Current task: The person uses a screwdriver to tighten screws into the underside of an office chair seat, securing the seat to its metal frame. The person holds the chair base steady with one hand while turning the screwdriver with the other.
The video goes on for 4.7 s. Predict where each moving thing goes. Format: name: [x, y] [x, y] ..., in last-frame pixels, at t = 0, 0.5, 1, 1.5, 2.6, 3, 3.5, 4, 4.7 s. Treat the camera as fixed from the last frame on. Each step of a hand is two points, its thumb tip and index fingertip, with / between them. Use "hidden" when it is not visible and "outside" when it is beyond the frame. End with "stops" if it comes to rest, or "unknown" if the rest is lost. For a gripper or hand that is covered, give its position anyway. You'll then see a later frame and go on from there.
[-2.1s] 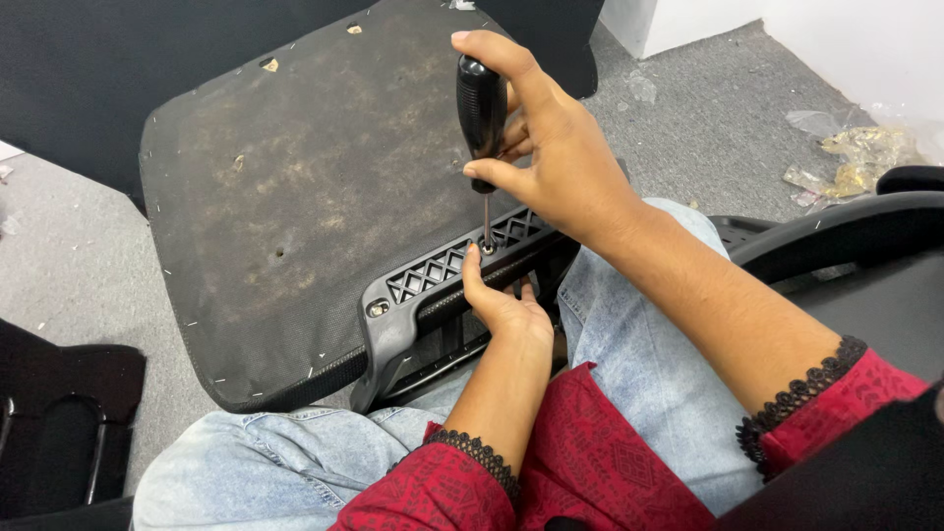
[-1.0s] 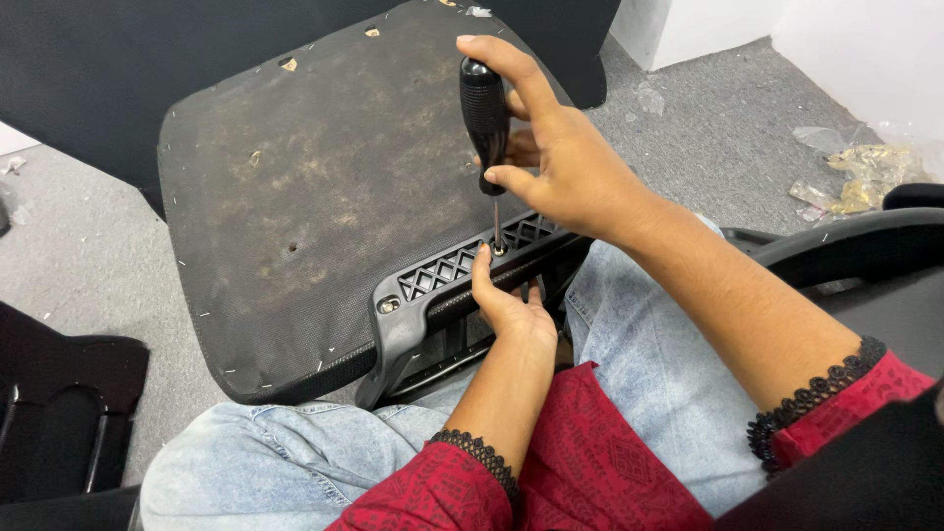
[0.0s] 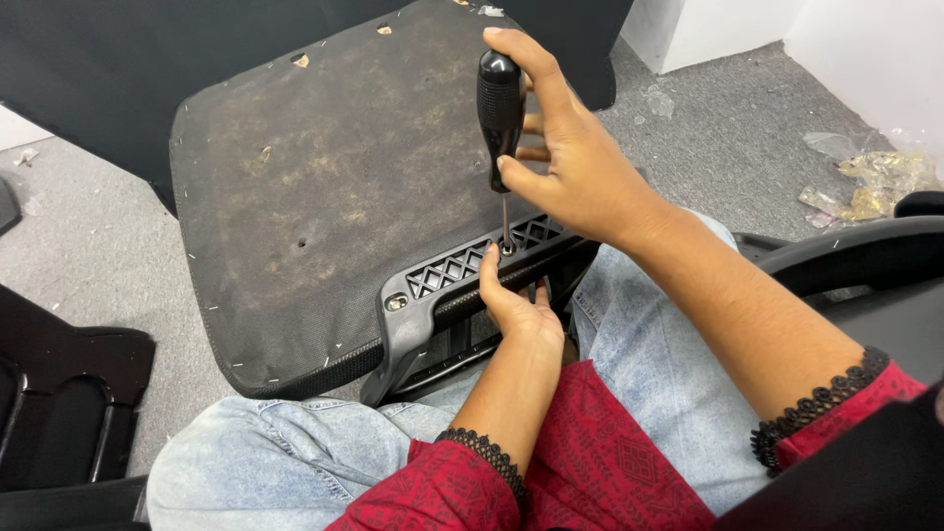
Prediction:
black-handled screwdriver: [501, 125] [513, 129] [506, 134] [511, 127] [556, 137] [542, 137] [533, 119] [524, 117] [487, 133]
left hand: [491, 247]/[500, 251] [489, 250]/[499, 253] [491, 248]/[500, 251] [489, 249]/[498, 252] [482, 253]/[496, 252] [484, 254]/[498, 254] [492, 254]/[505, 255] [482, 255]/[496, 264] [474, 237]/[484, 259]
right hand: [496, 164]/[498, 43] [498, 175]/[502, 44] [492, 186]/[495, 50] [496, 161]/[510, 37] [539, 193]/[573, 69] [525, 187]/[560, 74] [524, 174]/[549, 35] [507, 161]/[531, 22] [483, 168]/[468, 49]

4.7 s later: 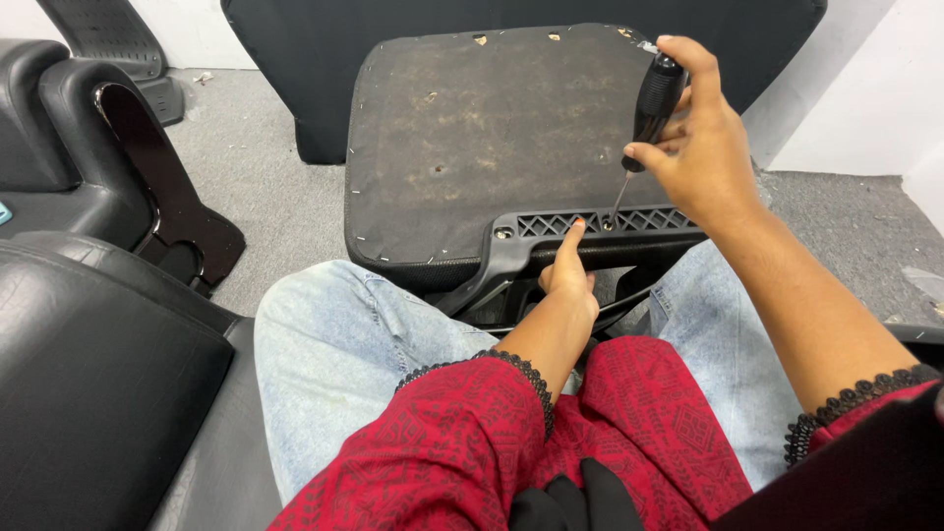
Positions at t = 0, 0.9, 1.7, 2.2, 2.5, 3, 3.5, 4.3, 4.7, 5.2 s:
left hand: [580, 225]/[575, 252] [565, 223]/[553, 258] [562, 222]/[550, 259] [560, 225]/[560, 249] [563, 224]/[560, 249] [561, 223]/[560, 248] [563, 223]/[564, 245] [564, 227]/[556, 250] [564, 220]/[556, 247] [559, 225]/[563, 240]
right hand: [631, 150]/[669, 47] [639, 135]/[692, 35] [656, 97]/[696, 45] [644, 132]/[674, 40] [634, 128]/[672, 39] [623, 144]/[658, 49] [625, 131]/[676, 38] [634, 119]/[690, 47] [635, 134]/[675, 23] [652, 129]/[705, 29]

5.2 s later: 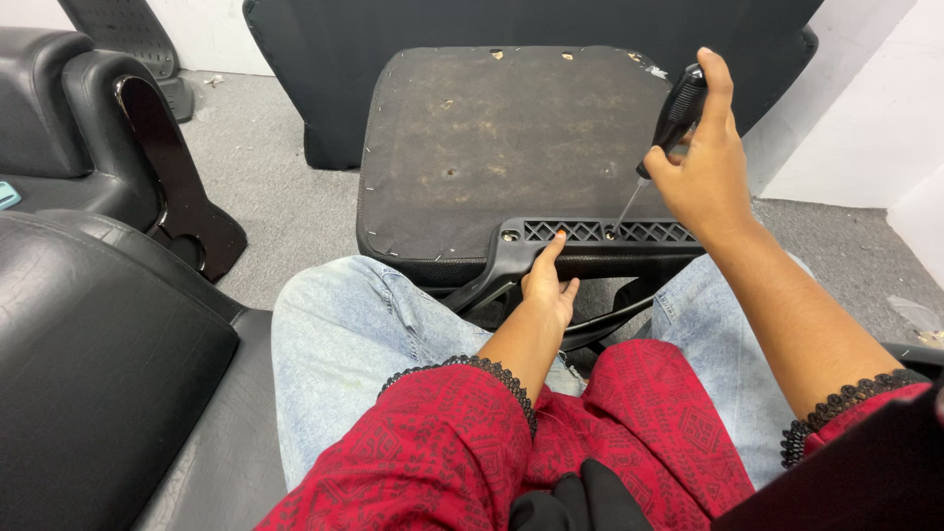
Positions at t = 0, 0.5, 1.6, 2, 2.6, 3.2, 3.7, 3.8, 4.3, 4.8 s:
left hand: [560, 235]/[563, 250] [561, 235]/[562, 252] [558, 236]/[557, 253] [554, 232]/[552, 252] [553, 228]/[550, 252] [545, 227]/[541, 254] [545, 228]/[545, 252] [546, 230]/[544, 253] [561, 251]/[553, 251] [558, 244]/[545, 256]
right hand: [654, 144]/[706, 54] [640, 152]/[693, 51] [639, 161]/[690, 60] [648, 160]/[695, 67] [656, 154]/[711, 58] [643, 158]/[695, 60] [662, 121]/[710, 65] [662, 125]/[714, 62] [675, 111]/[686, 52] [650, 148]/[688, 62]

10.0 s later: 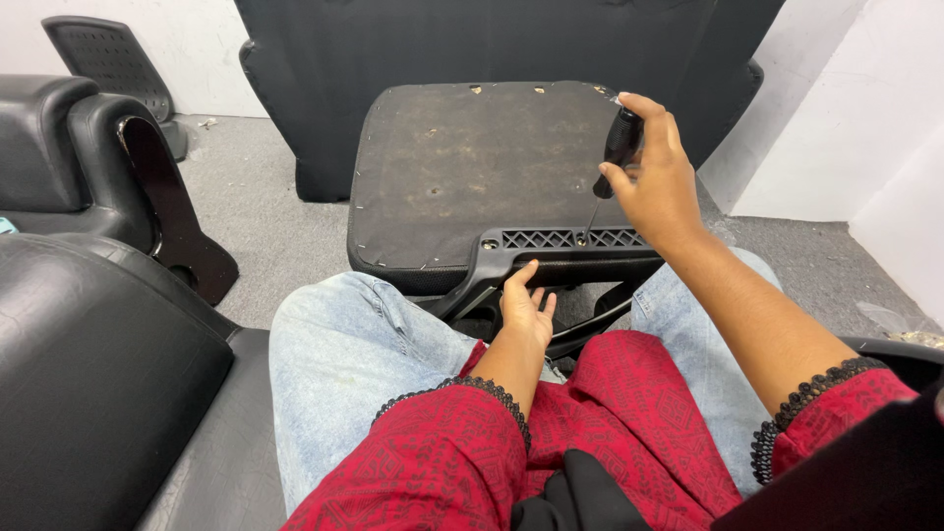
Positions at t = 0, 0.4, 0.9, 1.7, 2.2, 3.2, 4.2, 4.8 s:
black-handled screwdriver: [615, 156] [616, 156] [625, 156] [614, 156] [627, 155] [629, 154] [623, 160] [638, 159]
left hand: [534, 264]/[523, 274] [532, 262]/[526, 269] [525, 246]/[527, 266] [523, 244]/[522, 271] [524, 244]/[526, 272] [513, 239]/[518, 273] stops
right hand: [602, 168]/[623, 100] [605, 157]/[631, 85] [619, 162]/[649, 89] [607, 167]/[635, 96] [624, 169]/[655, 91] [624, 169]/[661, 95] [610, 174]/[647, 104] [618, 171]/[668, 114]

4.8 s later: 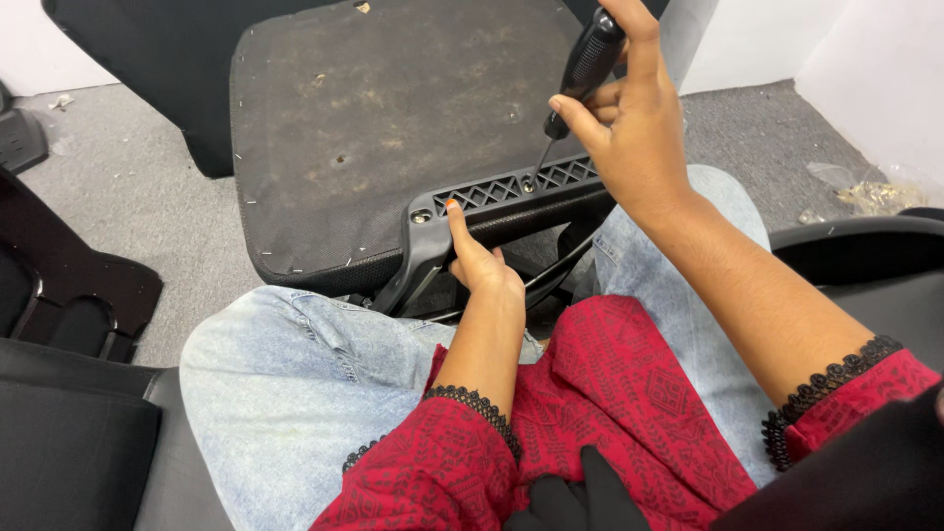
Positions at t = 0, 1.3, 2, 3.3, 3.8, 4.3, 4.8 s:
black-handled screwdriver: [580, 83] [571, 76] [570, 71] [554, 74] [556, 73] [568, 80] [591, 76]
left hand: [450, 201]/[469, 236] [486, 200]/[469, 237] [495, 202]/[465, 249] [496, 199]/[470, 241] [494, 200]/[470, 240] [493, 206]/[468, 243] [486, 209]/[483, 214]
right hand: [557, 103]/[612, 12] [554, 100]/outside [556, 98]/outside [545, 103]/outside [549, 101]/outside [558, 110]/outside [565, 118]/[616, 3]

